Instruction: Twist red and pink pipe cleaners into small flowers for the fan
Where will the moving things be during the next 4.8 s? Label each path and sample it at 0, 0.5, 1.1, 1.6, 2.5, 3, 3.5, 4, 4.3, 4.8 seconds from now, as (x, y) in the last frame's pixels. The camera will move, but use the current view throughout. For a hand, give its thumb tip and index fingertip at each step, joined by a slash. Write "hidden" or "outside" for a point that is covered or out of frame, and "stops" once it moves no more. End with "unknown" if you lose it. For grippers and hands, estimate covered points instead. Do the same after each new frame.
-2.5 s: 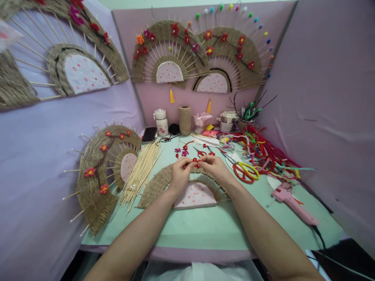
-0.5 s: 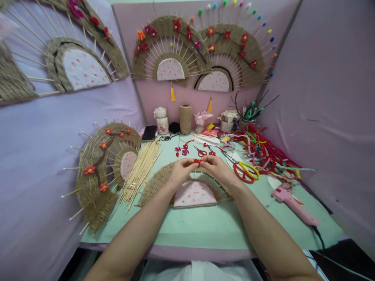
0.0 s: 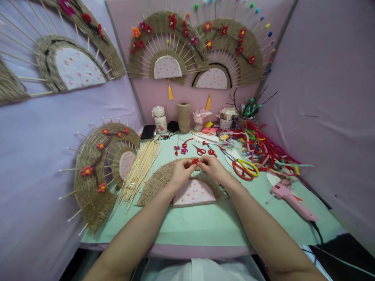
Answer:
left hand: (196, 165)/(196, 167) (196, 163)/(196, 164) (197, 161)/(197, 163) (196, 161)/(195, 162) (197, 163)/(198, 163) (193, 159)/(190, 159) (194, 162)/(191, 161) (194, 162)/(196, 161) stops
right hand: (198, 163)/(198, 166) (197, 163)/(198, 165) (199, 162)/(199, 164) (198, 162)/(199, 164) (199, 161)/(200, 163) (197, 158)/(195, 160) (197, 162)/(196, 164) (197, 156)/(197, 162) (198, 157)/(197, 157) (200, 162)/(193, 160)

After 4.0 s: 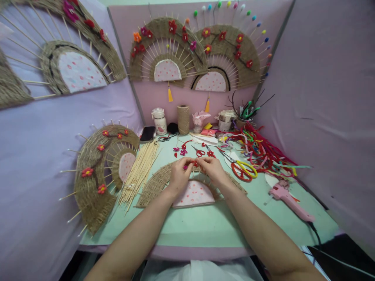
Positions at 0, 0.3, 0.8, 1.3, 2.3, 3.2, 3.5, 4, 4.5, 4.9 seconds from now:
left hand: (194, 164)/(196, 163) (194, 165)/(197, 164) (195, 165)/(197, 164) (196, 165)/(197, 164) (194, 162)/(194, 161) (196, 164)/(196, 163) (196, 166)/(197, 165) (195, 165)/(196, 164) (197, 168)/(199, 168) (197, 169)/(200, 170)
right hand: (197, 158)/(196, 164) (198, 159)/(197, 158) (199, 163)/(193, 162) (201, 164)/(197, 164) (199, 163)/(196, 161) (198, 164)/(197, 164) (198, 166)/(197, 166) (198, 165)/(197, 165) (200, 169)/(200, 171) (199, 170)/(200, 172)

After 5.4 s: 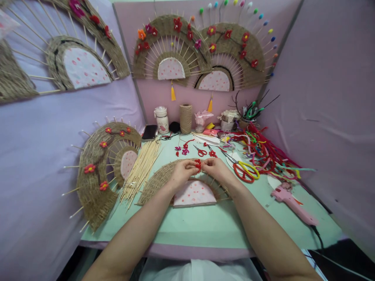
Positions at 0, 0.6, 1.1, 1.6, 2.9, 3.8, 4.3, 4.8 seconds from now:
left hand: (201, 170)/(199, 166) (200, 163)/(197, 159) (198, 165)/(198, 163) (198, 165)/(197, 166) (193, 163)/(194, 163) (194, 163)/(195, 161) (198, 164)/(197, 163) (199, 167)/(198, 162)
right hand: (201, 166)/(201, 169) (200, 163)/(200, 164) (200, 165)/(200, 168) (199, 166)/(198, 168) (196, 163)/(197, 165) (202, 161)/(198, 162) (200, 164)/(198, 164) (201, 165)/(197, 165)

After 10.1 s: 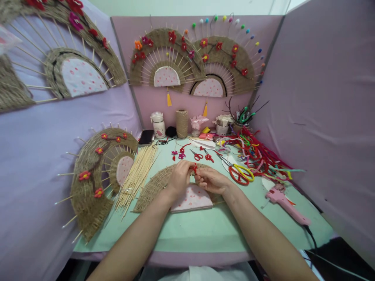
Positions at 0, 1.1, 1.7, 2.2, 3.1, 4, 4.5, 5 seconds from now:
left hand: (192, 169)/(196, 169) (193, 168)/(196, 168) (191, 168)/(194, 169) (193, 168)/(195, 169) (197, 168)/(200, 168) (194, 171)/(195, 179) unknown
right hand: (197, 172)/(197, 173) (201, 166)/(201, 169) (196, 169)/(196, 172) (197, 168)/(196, 167) (198, 168)/(198, 169) (201, 170)/(197, 168) (206, 164)/(202, 162) (205, 166)/(204, 166)

